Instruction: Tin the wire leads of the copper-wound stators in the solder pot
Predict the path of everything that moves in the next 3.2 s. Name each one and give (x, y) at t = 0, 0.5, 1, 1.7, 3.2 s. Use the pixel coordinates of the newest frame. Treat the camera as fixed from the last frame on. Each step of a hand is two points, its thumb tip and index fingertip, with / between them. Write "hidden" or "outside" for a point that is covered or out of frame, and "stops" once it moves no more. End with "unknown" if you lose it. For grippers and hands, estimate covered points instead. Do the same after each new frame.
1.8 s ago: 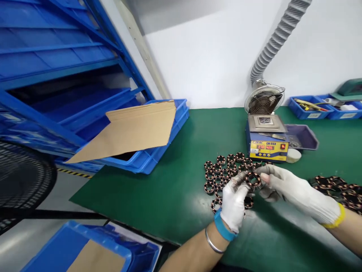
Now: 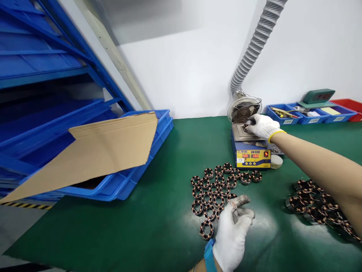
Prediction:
copper-wound black stator: (247, 126) (260, 144) (285, 195) stops
copper-wound black stator: (245, 178) (245, 178) (245, 178) (259, 216) (265, 208)
left hand: (253, 209)/(249, 199) (252, 209)/(247, 199) (251, 203)/(246, 189) (269, 224)/(264, 210) (250, 217)/(248, 233)
right hand: (246, 126)/(249, 121) (260, 143)/(260, 141) (286, 191)/(280, 187) (270, 212)/(256, 198) (268, 211)/(266, 199)

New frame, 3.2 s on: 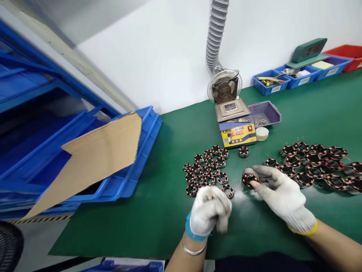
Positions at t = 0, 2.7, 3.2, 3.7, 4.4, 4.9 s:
copper-wound black stator: (250, 178) hidden (218, 170) (232, 102) (228, 103) (228, 102)
left hand: (225, 189)/(227, 203) (218, 171)/(218, 169) (215, 172)/(216, 167) (227, 177)/(232, 176) (231, 179)/(236, 180) (232, 178)/(237, 179)

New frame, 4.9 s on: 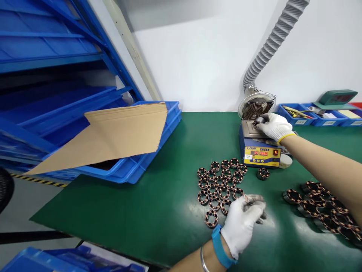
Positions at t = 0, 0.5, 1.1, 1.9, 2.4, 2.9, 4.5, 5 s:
copper-wound black stator: (292, 197) (292, 197) (292, 197) (265, 205) (261, 194) (270, 116) hidden (293, 198)
copper-wound black stator: (259, 122) (287, 163) (307, 187) stops
left hand: (268, 202)/(264, 203) (271, 207)/(267, 206) (270, 207)/(267, 205) (281, 220)/(262, 196) (280, 216)/(258, 189) (285, 226)/(260, 197) (267, 204)/(248, 184) (264, 202)/(249, 185)
right hand: (257, 124)/(261, 117) (287, 161)/(280, 156) (298, 200)/(293, 183) (270, 213)/(267, 198) (263, 192)/(254, 182) (269, 118)/(268, 111) unknown

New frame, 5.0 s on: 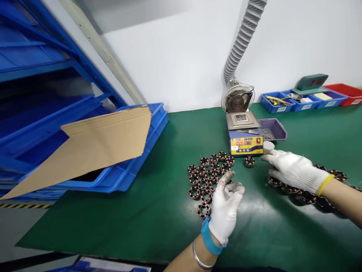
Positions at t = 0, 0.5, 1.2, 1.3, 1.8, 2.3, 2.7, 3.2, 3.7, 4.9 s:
copper-wound black stator: (249, 162) (253, 197) (249, 195) (248, 195) (254, 192) (253, 196) (255, 194) (254, 189) (254, 104) (238, 119)
left hand: (244, 186)/(233, 173) (266, 211)/(246, 180) (247, 206)/(245, 179) (245, 206)/(243, 181) (252, 202)/(251, 212) (244, 196)/(243, 211) (245, 192)/(243, 206) (249, 193)/(246, 201) (255, 206)/(253, 217) (244, 184)/(241, 182)

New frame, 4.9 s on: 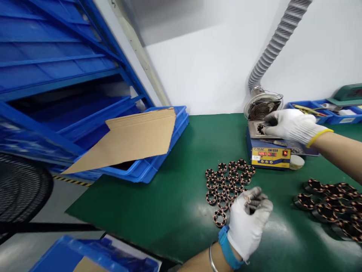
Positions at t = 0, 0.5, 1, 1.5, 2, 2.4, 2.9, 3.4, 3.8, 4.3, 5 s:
copper-wound black stator: (262, 128) (245, 181) (266, 136) (274, 121) (274, 121) (277, 120) (285, 173) (295, 185) stops
copper-wound black stator: (254, 209) (254, 209) (254, 209) (254, 209) (254, 209) (254, 209) (265, 205) (264, 201) (289, 205) (272, 213) (267, 211)
left hand: (270, 200)/(265, 196) (243, 185)/(242, 175) (265, 197)/(257, 186) (272, 218)/(261, 192) (273, 223)/(259, 214) (270, 224)/(262, 209) (272, 215)/(275, 212) (270, 215)/(273, 200) (290, 251)/(283, 204) (279, 227)/(272, 204) (279, 224)/(267, 203)

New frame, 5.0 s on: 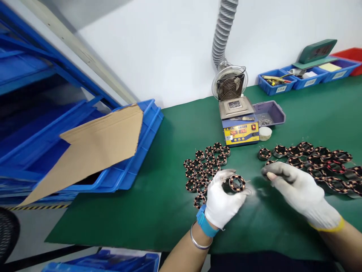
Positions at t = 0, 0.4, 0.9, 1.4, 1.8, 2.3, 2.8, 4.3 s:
copper-wound black stator: (236, 184) (241, 190) (248, 183) (250, 178) (248, 176) (233, 178) (245, 185) (249, 184)
left hand: (247, 192)/(236, 177) (247, 195)/(241, 172) (250, 192)/(243, 194) (240, 180)/(236, 175) (253, 190)/(240, 173) (242, 183)/(229, 169) (246, 195)/(242, 172) (241, 185)/(238, 195)
right hand: (259, 179)/(256, 176) (243, 192)/(239, 176) (249, 187)/(248, 171) (252, 176)/(247, 167) (252, 173)/(245, 166) (252, 196)/(241, 178) (249, 187)/(239, 175) (243, 188)/(246, 177)

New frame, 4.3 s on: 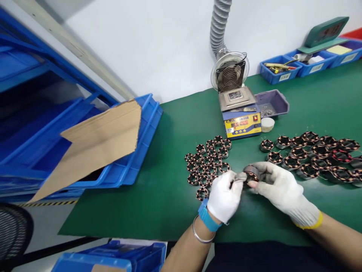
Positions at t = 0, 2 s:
left hand: (244, 178)/(240, 187) (220, 163)/(223, 160)

